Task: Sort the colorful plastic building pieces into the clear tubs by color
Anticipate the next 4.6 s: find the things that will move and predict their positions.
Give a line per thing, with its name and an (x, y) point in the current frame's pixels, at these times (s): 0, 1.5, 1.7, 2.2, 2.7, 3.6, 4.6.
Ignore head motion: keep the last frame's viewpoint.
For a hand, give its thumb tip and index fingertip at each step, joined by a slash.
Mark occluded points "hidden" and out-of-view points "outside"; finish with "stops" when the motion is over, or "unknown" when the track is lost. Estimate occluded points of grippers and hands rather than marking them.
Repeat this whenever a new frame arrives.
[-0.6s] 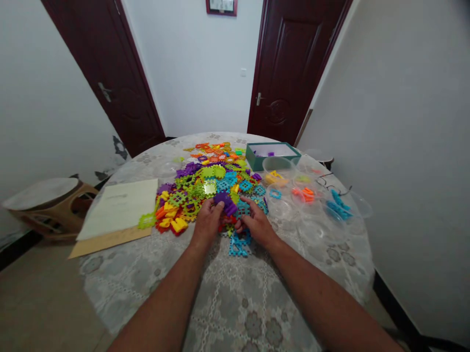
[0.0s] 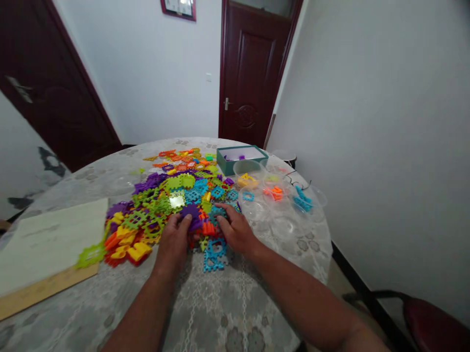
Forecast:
bunch of purple building pieces: (191, 215) (219, 215) (220, 215) (214, 217) (221, 220) (238, 159) (238, 159)
bunch of blue building pieces: (214, 255) (214, 255) (214, 255) (214, 255) (214, 255) (214, 255) (220, 232)
left hand: (193, 215)/(192, 218) (204, 227)/(204, 214) (205, 225)/(203, 215) (208, 222)/(202, 219) (201, 220)/(201, 224) (195, 222)/(198, 226) (200, 224)/(202, 227)

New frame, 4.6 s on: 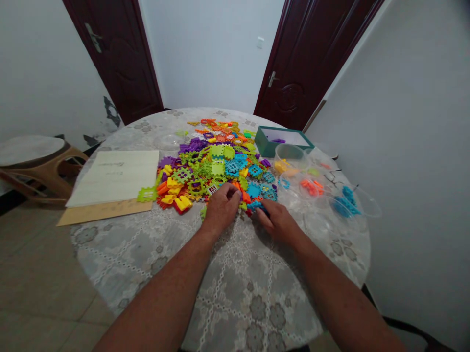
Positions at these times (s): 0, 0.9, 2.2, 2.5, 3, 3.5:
bunch of blue building pieces: (255, 206) (257, 204) (249, 199) (256, 197) (262, 201) (363, 182)
left hand: (240, 193)/(241, 196) (256, 207)/(256, 201) (243, 191)/(239, 186) (252, 195)/(250, 194) (262, 205)/(261, 197) (246, 194)/(245, 195)
right hand: (257, 212)/(256, 214) (261, 208)/(255, 203) (262, 212)/(261, 213) (259, 208)/(257, 205) (263, 204)/(260, 197) (361, 180)/(363, 175)

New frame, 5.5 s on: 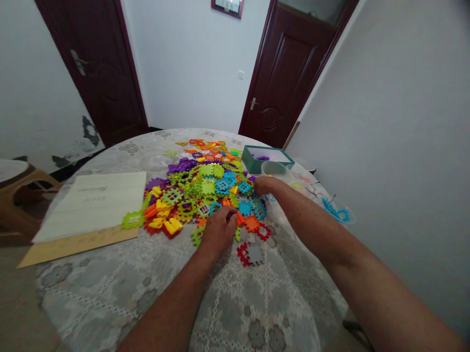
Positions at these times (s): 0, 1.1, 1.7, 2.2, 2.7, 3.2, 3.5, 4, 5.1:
bunch of red building pieces: (244, 253) (244, 253) (244, 253) (244, 253) (244, 253) (244, 253) (244, 253) (244, 253) (264, 237)
left hand: (237, 215)/(240, 215) (236, 217)/(241, 217) (238, 215)/(240, 214) (239, 216)/(239, 215) (240, 217)/(239, 215) (240, 216)/(239, 216) (240, 216)/(240, 216) (239, 217)/(240, 216) (258, 269)/(264, 239)

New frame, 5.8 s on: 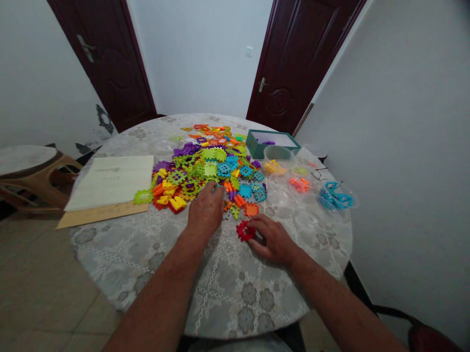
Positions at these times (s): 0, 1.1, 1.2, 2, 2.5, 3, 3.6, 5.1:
bunch of red building pieces: (245, 231) (264, 230) (270, 221) (264, 212) (285, 194) (279, 194) stops
gray square building piece: (216, 188) (218, 207) stops
bunch of orange building pieces: hidden (251, 210) (250, 208) (258, 213) (239, 196) (207, 186) (210, 184) (225, 195)
left hand: (222, 201)/(225, 192) (247, 220)/(250, 219) (250, 220)/(251, 219) (266, 218)/(265, 213) (236, 192)/(236, 197) (211, 180)/(206, 180) (213, 185)/(210, 178) (229, 200)/(230, 193)
right hand: (251, 242)/(246, 228) (264, 239)/(257, 222) (270, 230)/(266, 213) (263, 221)/(266, 205) (282, 204)/(284, 190) (252, 195)/(247, 186) (237, 210)/(230, 198) (246, 191)/(246, 196)

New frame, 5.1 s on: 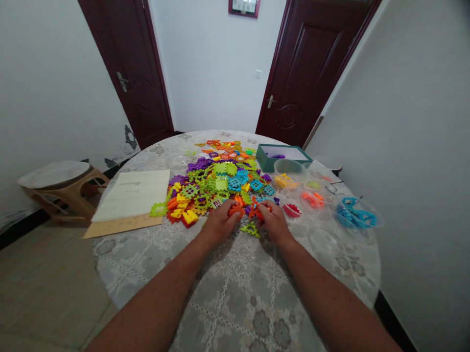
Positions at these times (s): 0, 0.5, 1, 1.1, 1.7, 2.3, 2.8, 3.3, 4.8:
bunch of orange building pieces: (236, 209) (238, 219) (242, 212) (242, 212) (245, 214) (248, 217) (312, 187) (314, 198) (314, 198)
left hand: (241, 215)/(242, 207) (240, 217)/(242, 207) (242, 215)/(243, 203) (245, 217)/(244, 203) (247, 214)/(245, 204) (251, 215)/(249, 206) (216, 191)/(218, 197) (213, 191)/(216, 197) (217, 193)/(219, 199)
right hand: (258, 206)/(258, 210) (257, 207)/(257, 210) (252, 213)/(251, 217) (251, 214)/(249, 217) (247, 211)/(245, 204) (245, 212)/(243, 203) (305, 184)/(303, 177) (320, 185)/(322, 179) (293, 204)/(289, 198)

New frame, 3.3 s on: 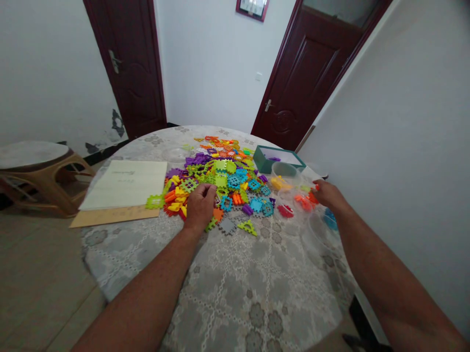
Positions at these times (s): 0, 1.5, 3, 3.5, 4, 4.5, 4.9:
left hand: (215, 187)/(217, 193) (219, 189)/(220, 195) (223, 192)/(223, 197) (265, 216)/(270, 209) (275, 216)/(274, 207) (265, 218)/(269, 207) (235, 211)/(238, 208)
right hand: (312, 189)/(314, 183) (290, 204)/(285, 198) (289, 210)/(285, 206) (296, 208)/(292, 204) (296, 208)/(291, 203) (284, 210)/(281, 205) (282, 215)/(275, 204)

